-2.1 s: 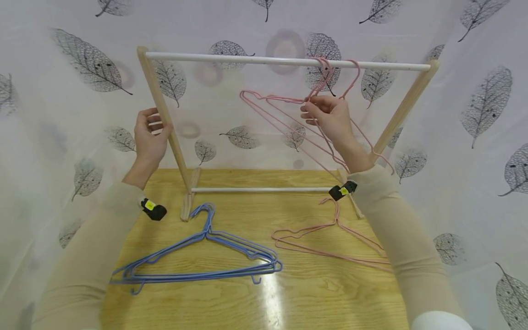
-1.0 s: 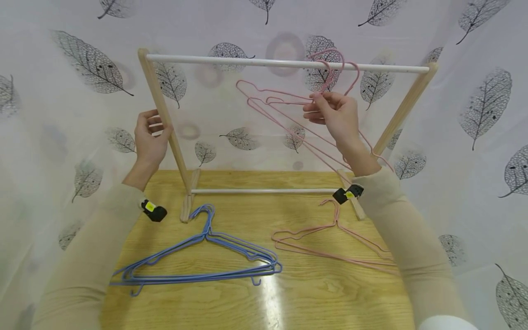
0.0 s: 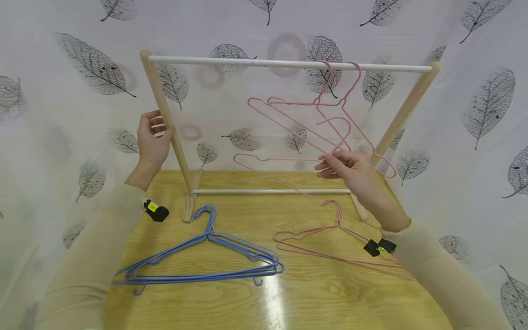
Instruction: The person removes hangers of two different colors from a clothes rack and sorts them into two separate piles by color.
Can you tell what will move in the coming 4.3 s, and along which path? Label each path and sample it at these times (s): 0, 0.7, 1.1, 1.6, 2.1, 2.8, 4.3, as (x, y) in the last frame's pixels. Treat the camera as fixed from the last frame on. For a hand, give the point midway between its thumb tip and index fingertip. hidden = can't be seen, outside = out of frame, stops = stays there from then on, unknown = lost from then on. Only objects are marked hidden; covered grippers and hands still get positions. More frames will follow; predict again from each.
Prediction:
pink wire hanger: (318, 180) (325, 219) (330, 233) (335, 238) stops
right hand: (322, 159) (326, 202) (334, 211) (340, 216) (340, 216) (340, 199) (337, 117)

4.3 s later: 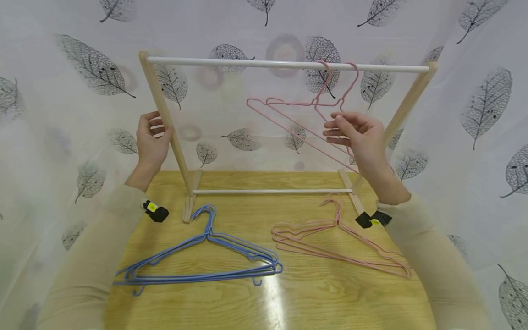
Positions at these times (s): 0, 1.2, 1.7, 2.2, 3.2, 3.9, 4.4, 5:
pink wire hanger: (311, 126) (309, 124) (308, 122) (316, 113) (323, 181) (329, 224) (335, 234) (335, 235)
right hand: (334, 117) (313, 101) (310, 98) (325, 87) (334, 161) (335, 204) (339, 215) (339, 215)

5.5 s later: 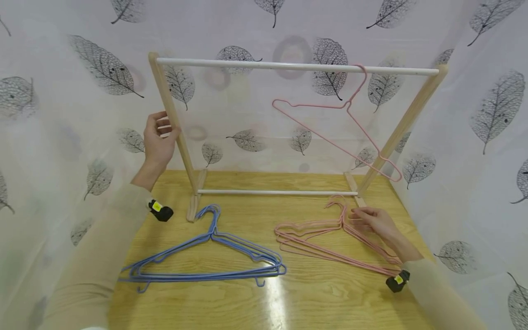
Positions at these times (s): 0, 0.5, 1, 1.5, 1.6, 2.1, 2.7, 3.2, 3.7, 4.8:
pink wire hanger: (341, 127) (341, 127) (341, 127) (341, 127) (341, 127) (341, 127) (341, 127) (341, 127) (345, 122) (353, 175)
right hand: (354, 211) (347, 198) (343, 175) (357, 137) (360, 129) (374, 94) (357, 102) (345, 103) (350, 95) (362, 153)

